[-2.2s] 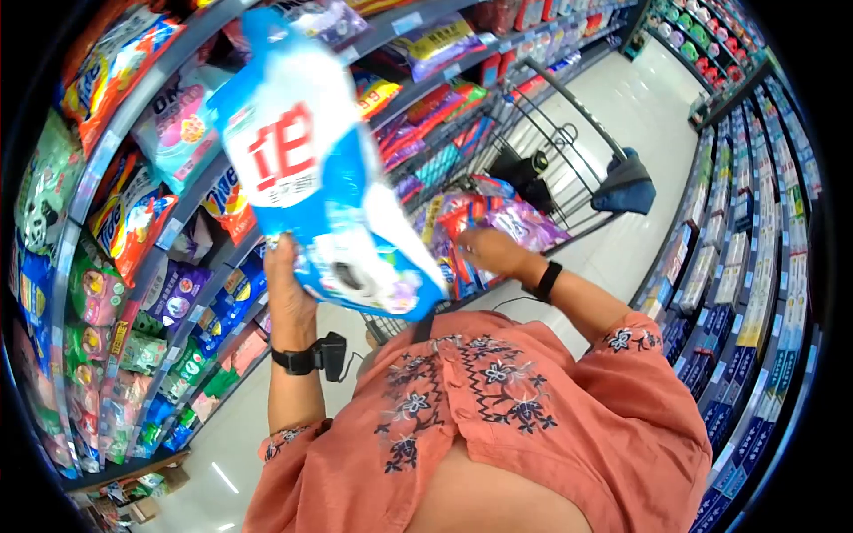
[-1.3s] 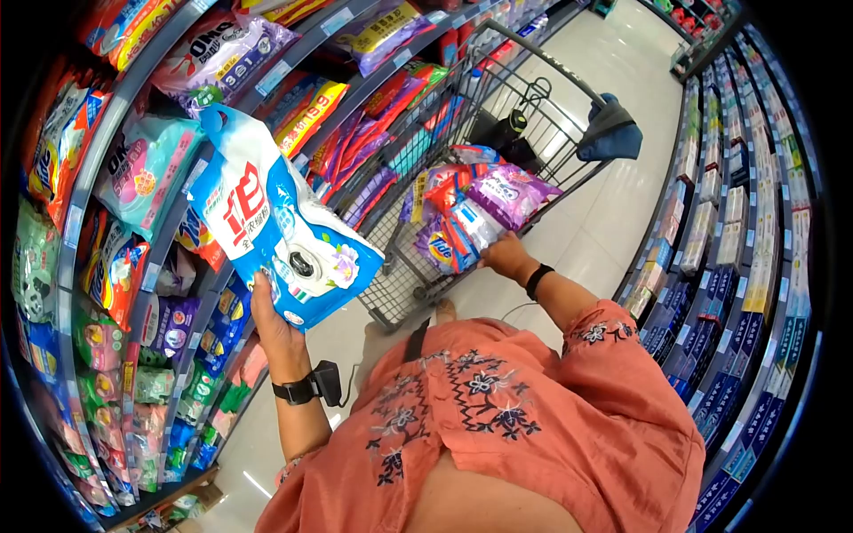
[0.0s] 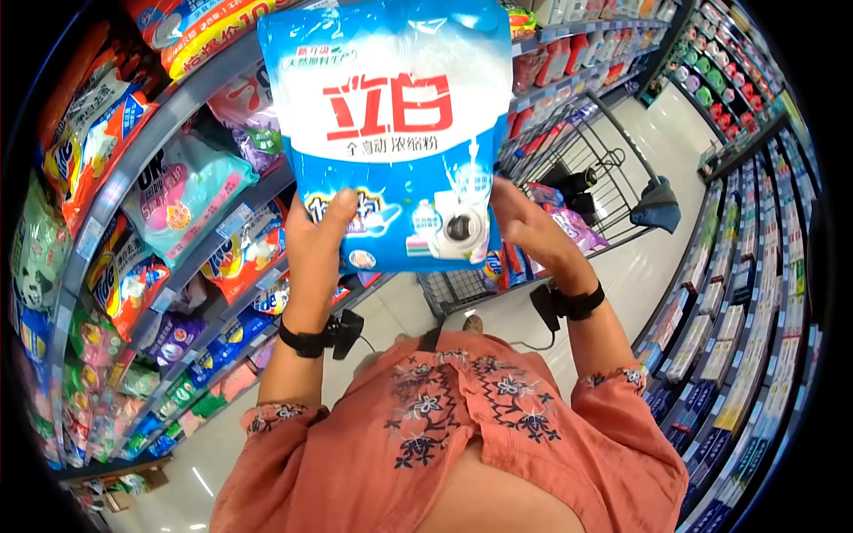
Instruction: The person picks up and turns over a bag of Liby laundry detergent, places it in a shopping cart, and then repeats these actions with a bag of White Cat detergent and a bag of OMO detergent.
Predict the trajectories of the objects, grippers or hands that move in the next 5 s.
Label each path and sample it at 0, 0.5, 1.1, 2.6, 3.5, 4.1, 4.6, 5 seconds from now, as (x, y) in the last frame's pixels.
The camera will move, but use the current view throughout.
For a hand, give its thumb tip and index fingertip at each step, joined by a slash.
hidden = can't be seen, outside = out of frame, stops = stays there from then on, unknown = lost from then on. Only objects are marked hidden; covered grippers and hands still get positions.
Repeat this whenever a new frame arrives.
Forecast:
blue and white Liby detergent bag: (393, 136) (425, 98) (496, 205) outside hidden hidden hidden hidden
left hand: (349, 190)/(344, 177) (418, 185)/(382, 143) (494, 206)/(491, 212) unknown
right hand: (497, 224)/(480, 186) (520, 170)/(492, 137) (551, 214)/(527, 215) outside unknown

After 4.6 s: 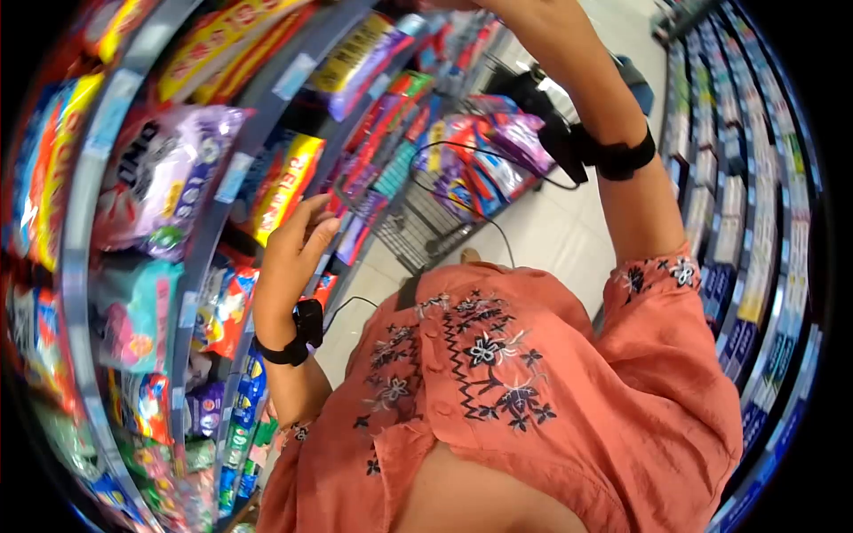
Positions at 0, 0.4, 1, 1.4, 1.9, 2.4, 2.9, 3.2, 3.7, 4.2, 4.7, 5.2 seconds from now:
purple White Cat detergent bag: (522, 139) (522, 139) (531, 138) (529, 135) (541, 115) (428, 130) (191, 269) (129, 317) (69, 355) (31, 358) hidden hidden
left hand: (334, 224)/(325, 202) (403, 188)/(395, 176) (430, 196)/(418, 186) (437, 204)/(427, 195) (433, 165)/(424, 158) (358, 186)/(365, 148) (199, 374)/(161, 309) (160, 438)/(105, 378) (108, 470)/(58, 418) unknown
right hand: outside (578, 135)/(574, 136) (546, 134)/(544, 137) (545, 131)/(541, 129) (567, 99)/(543, 82) (492, 55)/(439, 56) (309, 277)/(269, 220) (231, 324)/(198, 269) (155, 376)/(129, 304) (93, 368)/(74, 311) unknown

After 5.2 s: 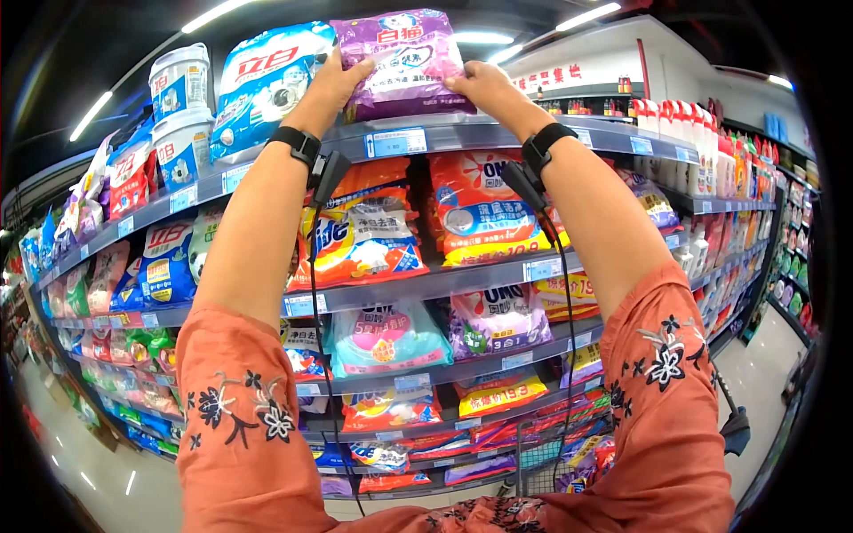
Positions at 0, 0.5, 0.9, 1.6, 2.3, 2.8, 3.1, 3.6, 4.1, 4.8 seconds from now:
purple White Cat detergent bag: (400, 64) (403, 79) (410, 78) (404, 79) (405, 80) (402, 80) (404, 79) (404, 75) stops
left hand: (377, 59)/(362, 47) (375, 79)/(356, 66) (387, 80)/(375, 52) (413, 122)/(401, 89) (400, 121)/(381, 102) (396, 138)/(379, 110) (382, 109)/(364, 89) (369, 56)/(374, 68) (355, 49)/(355, 61) (369, 72)/(376, 51)
right hand: (445, 81)/(461, 81) (449, 96)/(457, 93) (452, 89)/(455, 66) (439, 98)/(434, 78) (433, 114)/(439, 103) (435, 68)/(442, 84) (436, 64)/(435, 66) (448, 62)/(443, 63) (453, 58)/(446, 63) (456, 58)/(447, 62)

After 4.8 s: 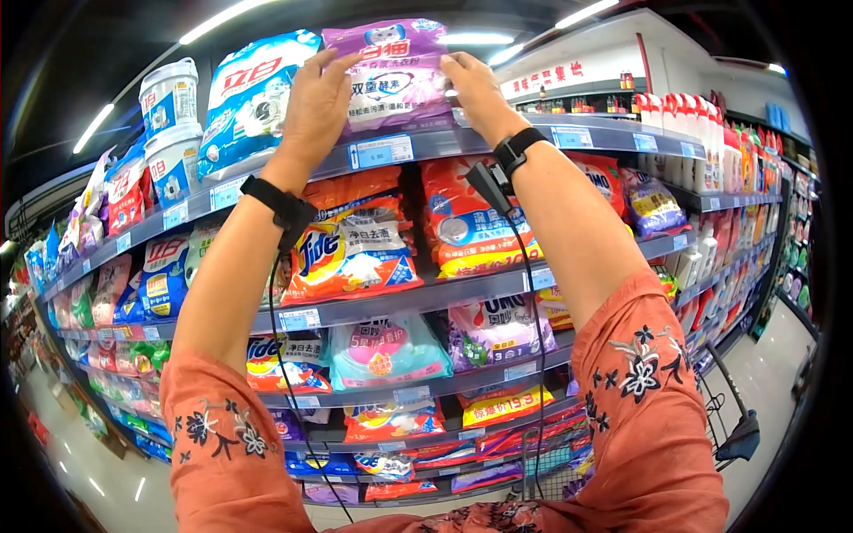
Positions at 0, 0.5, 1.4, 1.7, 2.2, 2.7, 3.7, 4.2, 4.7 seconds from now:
left hand: (347, 80)/(354, 57) (364, 108)/(380, 90) (369, 123)/(359, 90) (350, 91)/(335, 99) (346, 84)/(325, 92) (339, 84)/(322, 87) (336, 94)/(327, 77) (354, 137)/(346, 109) (388, 139)/(372, 101)
right hand: (441, 58)/(434, 63) (442, 59)/(436, 63) (413, 66)/(432, 66) (396, 94)/(433, 65) (403, 85)/(441, 59) (402, 88)/(440, 54) (404, 87)/(439, 60) (419, 80)/(442, 61) (418, 77)/(440, 61)

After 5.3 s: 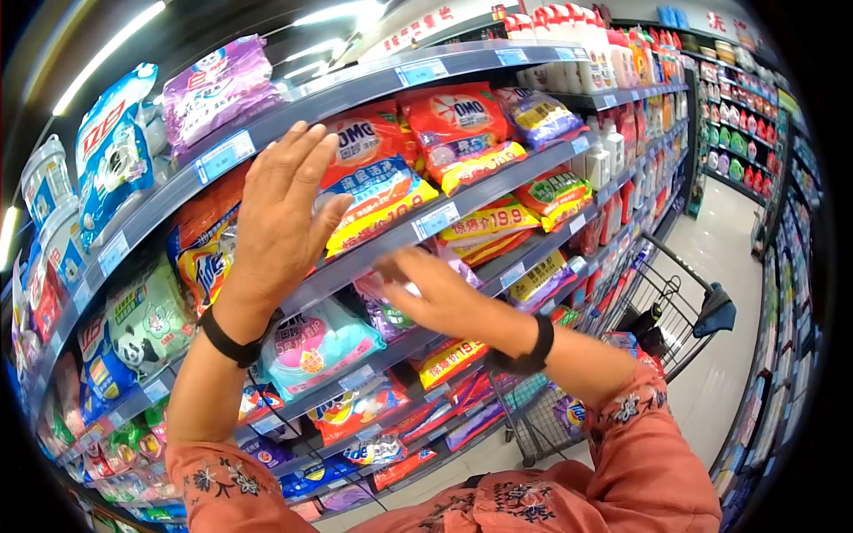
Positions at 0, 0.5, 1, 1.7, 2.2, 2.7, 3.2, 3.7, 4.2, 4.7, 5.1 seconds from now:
red and blue OMO detergent bag: hidden (627, 365) (627, 365) (627, 365) (627, 365) (627, 365) (627, 365) (620, 377) (616, 384) (622, 368) (633, 331)
left hand: (340, 194)/(332, 137) (437, 144)/(428, 101) (462, 110)/(446, 87) (552, 175)/(554, 153) (616, 305)/(607, 292) (576, 363)/(565, 361) (566, 376)/(556, 373) (559, 384)/(549, 383) (562, 387)/(552, 385) (564, 387)/(554, 386) (566, 359)/(559, 365)
right hand: (388, 292)/(382, 268) (515, 364)/(509, 361) (582, 339)/(575, 341) (601, 340)/(595, 345) (614, 346)/(611, 352) (648, 368)/(645, 373) (643, 357)/(640, 361) (639, 373)/(644, 370) (638, 381)/(645, 379) (645, 347)/(644, 347) (644, 328)/(641, 324)

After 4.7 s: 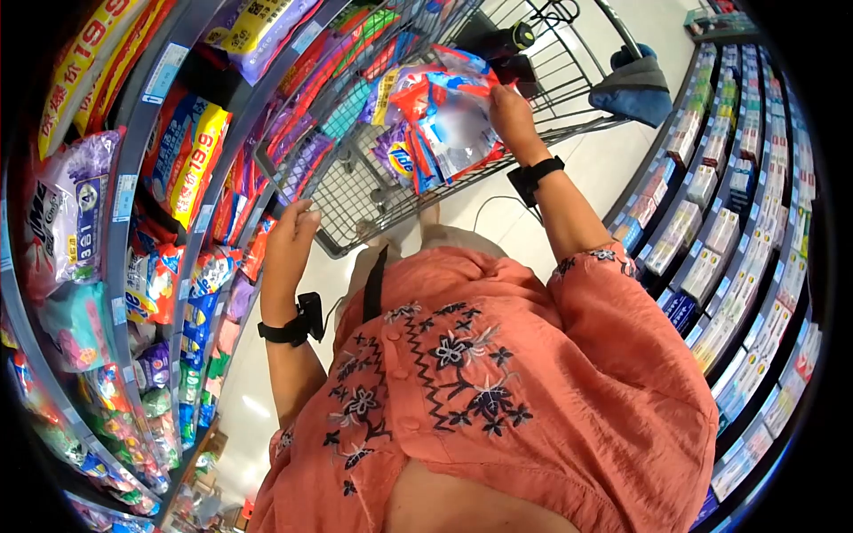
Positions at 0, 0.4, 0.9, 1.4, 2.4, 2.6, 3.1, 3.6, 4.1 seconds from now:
red and blue OMO detergent bag: (450, 125) (414, 143) (271, 205) (187, 223) (147, 279) (139, 289) (112, 307) (44, 391) hidden
left hand: (315, 214)/(308, 203) (304, 171)/(311, 163) (268, 188)/(313, 153) (192, 215)/(209, 177) (154, 276)/(163, 233) (157, 284)/(159, 236) (144, 305)/(140, 259) (101, 394)/(72, 333) (92, 432)/(46, 373)
right hand: (495, 98)/(493, 97) (455, 128)/(445, 120) (353, 121)/(328, 117) (299, 153)/(299, 136) (228, 242)/(219, 196) (213, 241)/(209, 198) (191, 256)/(181, 215) (128, 360)/(104, 286) (108, 396)/(74, 338)

